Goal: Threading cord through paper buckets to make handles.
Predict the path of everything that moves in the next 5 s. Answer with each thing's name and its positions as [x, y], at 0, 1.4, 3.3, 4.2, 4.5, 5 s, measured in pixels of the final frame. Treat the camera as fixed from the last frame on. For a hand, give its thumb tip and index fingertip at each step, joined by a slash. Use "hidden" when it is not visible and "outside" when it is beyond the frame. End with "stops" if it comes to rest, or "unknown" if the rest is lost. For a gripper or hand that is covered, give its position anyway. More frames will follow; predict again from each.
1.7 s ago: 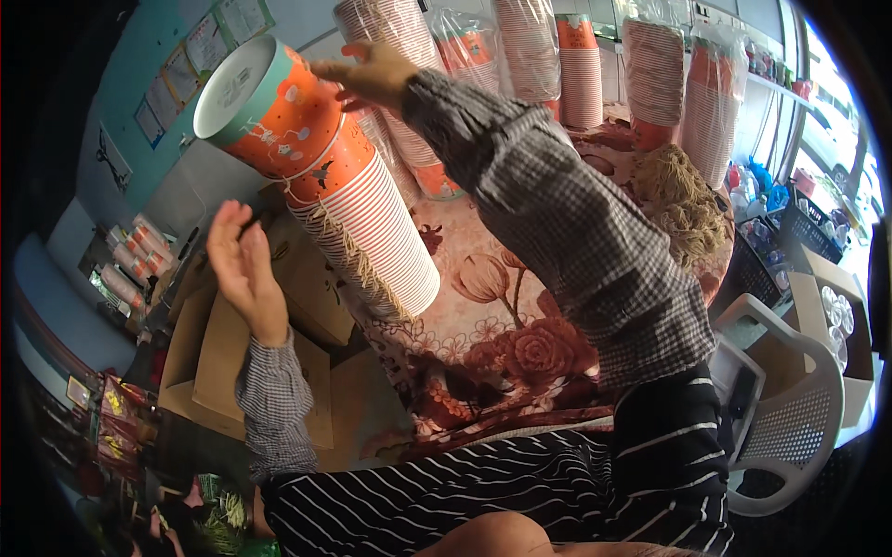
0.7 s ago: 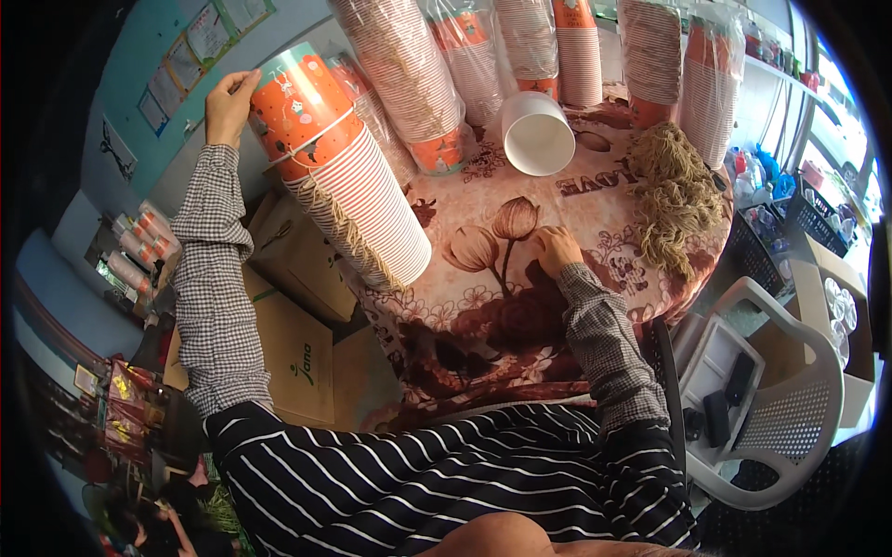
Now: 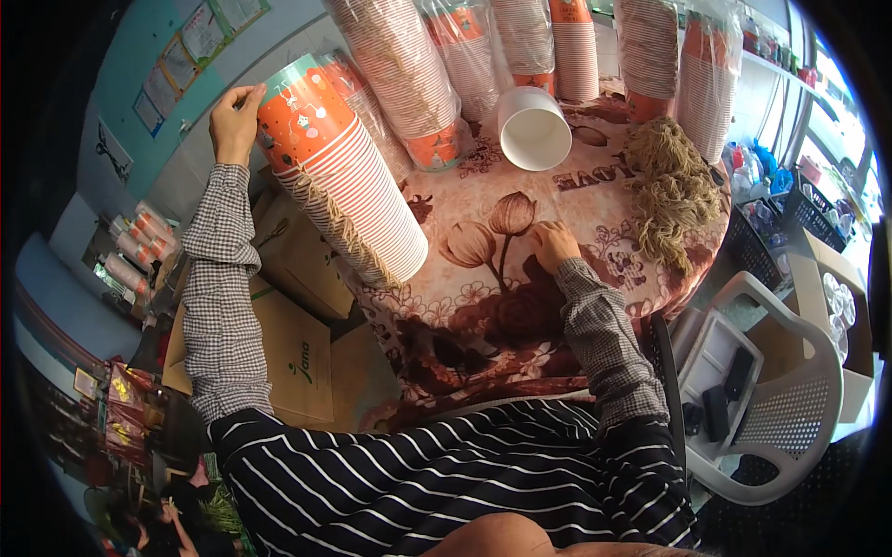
right hand: [533, 237]/[537, 230] [533, 238]/[536, 230] [569, 160]/[577, 159] [571, 161]/[577, 162] [571, 160]/[573, 159] [583, 138]/[571, 160]

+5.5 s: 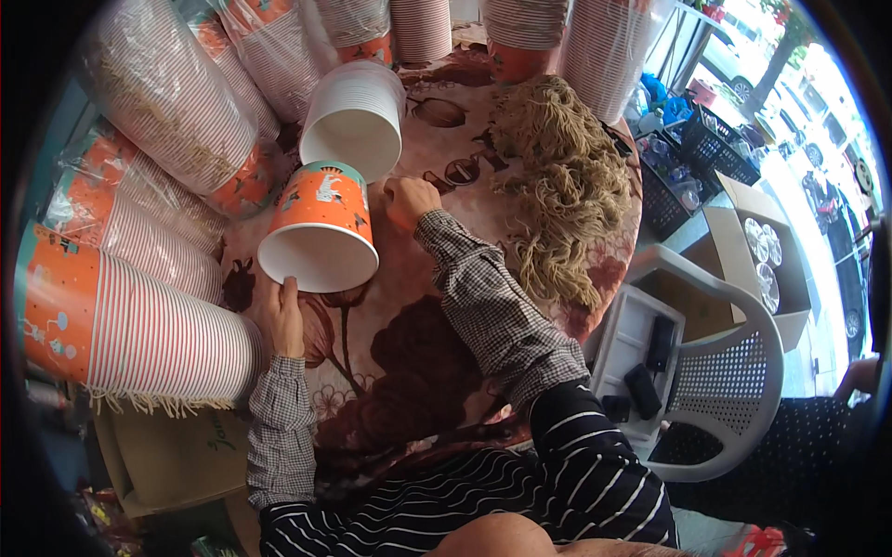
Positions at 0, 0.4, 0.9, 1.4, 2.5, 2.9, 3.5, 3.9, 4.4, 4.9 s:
piece of tan cord: hidden hidden [372, 261] [379, 269] [348, 270] [360, 269] [348, 268] [348, 270] [360, 269] [351, 269]
left hand: [292, 276]/[292, 267] [322, 316]/[328, 326] [357, 258]/[374, 260] [348, 268]/[360, 283] [334, 265]/[351, 282] [341, 263]/[356, 281] [341, 266]/[356, 277] [320, 261]/[349, 284] [353, 272]/[355, 271] [330, 261]/[350, 268]
right hand: [392, 193]/[394, 190] [501, 198]/[514, 202] [389, 261]/[392, 257] [416, 249]/[415, 248] [472, 188]/[467, 192] [581, 148]/[596, 143] [355, 268]/[354, 262] [362, 266]/[366, 263] stops

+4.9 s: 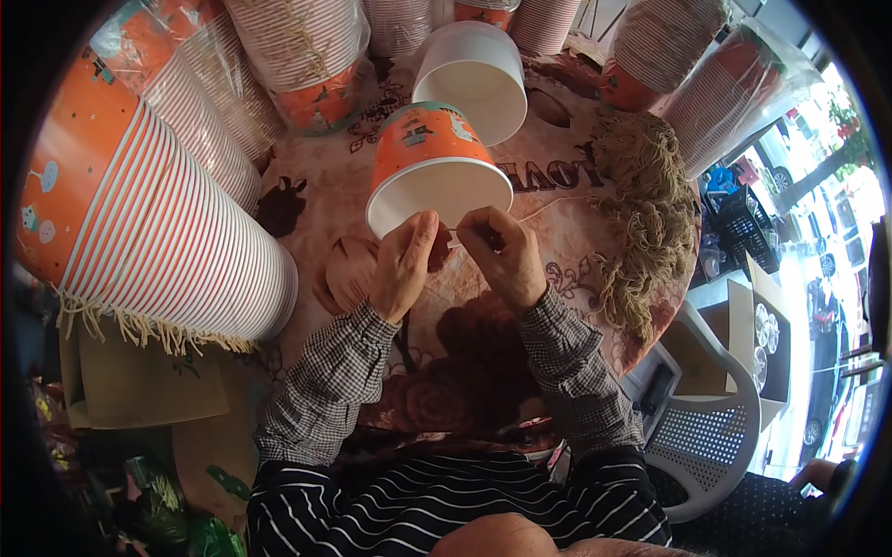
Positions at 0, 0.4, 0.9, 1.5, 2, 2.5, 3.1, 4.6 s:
orange paper bucket: [438, 168] [438, 168] [438, 168] [432, 173] [410, 164] [420, 168] [424, 168] [389, 158]
piece of tan cord: [449, 230] [455, 235] [454, 238] [499, 192] [453, 210] [457, 220] [458, 223] [463, 208]
left hand: [433, 212]/[445, 228] [447, 231]/[448, 230] [447, 231]/[444, 218] [461, 229]/[448, 199] [443, 229]/[430, 193] [449, 239]/[438, 198] [454, 244]/[442, 201] [450, 215]/[453, 202]
right hand: [467, 234]/[468, 226] [465, 236]/[469, 227] [467, 234]/[469, 225] [511, 196]/[509, 197] [473, 215]/[464, 214] [470, 222]/[464, 225] [466, 223]/[461, 219] [465, 234]/[465, 213]

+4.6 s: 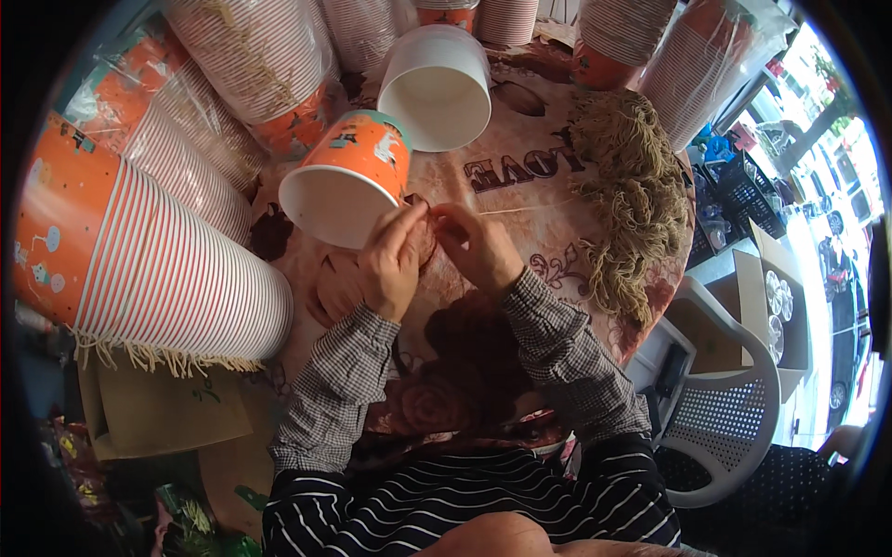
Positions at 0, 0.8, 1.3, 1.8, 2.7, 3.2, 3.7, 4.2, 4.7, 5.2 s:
orange paper bucket: [347, 178] [365, 177] [359, 178] [353, 179] [358, 178] [356, 179] [353, 176] [353, 173] [353, 180] [367, 180]
piece of tan cord: [435, 213] [441, 219] [434, 226] [440, 215] [433, 230] stops
left hand: [422, 222]/[424, 209] [425, 228]/[428, 225] [424, 228]/[431, 228] [426, 231]/[425, 223] [424, 233]/[435, 236] [433, 240]/[439, 243] [427, 229]/[429, 236] [423, 235]/[420, 229] [422, 237]/[422, 228] [418, 232]/[428, 235]
right hand: [441, 239]/[439, 218] [454, 215]/[456, 203] [444, 233]/[439, 220] [461, 213]/[466, 205] [442, 236]/[442, 227] [440, 234]/[439, 225] [444, 234]/[444, 225] [443, 239]/[446, 230] [445, 238]/[446, 228] [437, 233]/[436, 223]

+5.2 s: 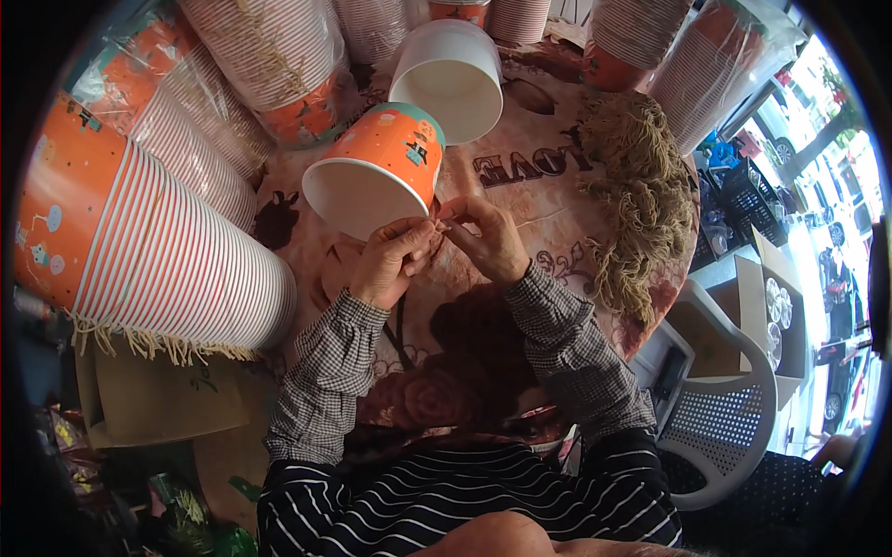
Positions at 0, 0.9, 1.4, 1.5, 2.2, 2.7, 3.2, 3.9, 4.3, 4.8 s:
orange paper bucket: [376, 170] [377, 171] [381, 170] [380, 169] [387, 170] [391, 169] [397, 170] [395, 170] [365, 159] [326, 169]
left hand: [427, 224]/[437, 227] [428, 225]/[437, 221] [438, 232]/[442, 222] [437, 234]/[442, 225] [437, 241]/[440, 232] [432, 246]/[434, 235] [434, 247]/[436, 239] [422, 242]/[426, 238] [426, 246]/[429, 237] [416, 230]/[418, 225]
right hand: [445, 226]/[444, 216] [451, 227]/[453, 215] [451, 226]/[453, 224] [450, 227]/[453, 225] [458, 236]/[458, 234] [464, 239]/[463, 233] [465, 238]/[466, 235] [471, 230]/[474, 226] [450, 212]/[448, 204] [446, 237]/[445, 241]

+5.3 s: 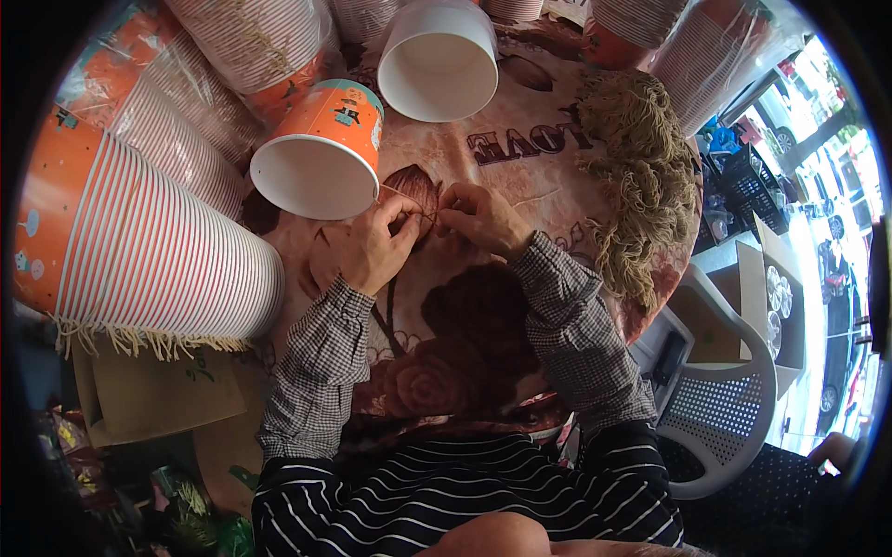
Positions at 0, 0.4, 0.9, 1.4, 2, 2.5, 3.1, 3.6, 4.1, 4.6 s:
orange paper bucket: [321, 149] [325, 150] [339, 148] [367, 147] [364, 147] [363, 149] [326, 148] [340, 139] [425, 120] [336, 134]
piece of tan cord: [425, 216] [426, 219] [433, 214] [441, 208] [434, 217] [434, 222] [427, 213] [428, 198] [448, 205] [407, 204]
left hand: [418, 214]/[414, 210] [416, 218]/[414, 215] [422, 221]/[422, 212] [439, 221]/[451, 216] [426, 218]/[434, 217] [418, 217]/[425, 217] [378, 191]/[382, 192] [432, 219]/[428, 207] [446, 226]/[441, 221] [394, 195]/[405, 193]
right hand: [443, 217]/[441, 215] [440, 223]/[437, 219] [445, 217]/[448, 218] [450, 205]/[453, 206] [444, 226]/[447, 215] [445, 236]/[448, 230] [477, 232]/[480, 230] [440, 208]/[437, 195] [478, 170]/[464, 190] [432, 227]/[431, 224]

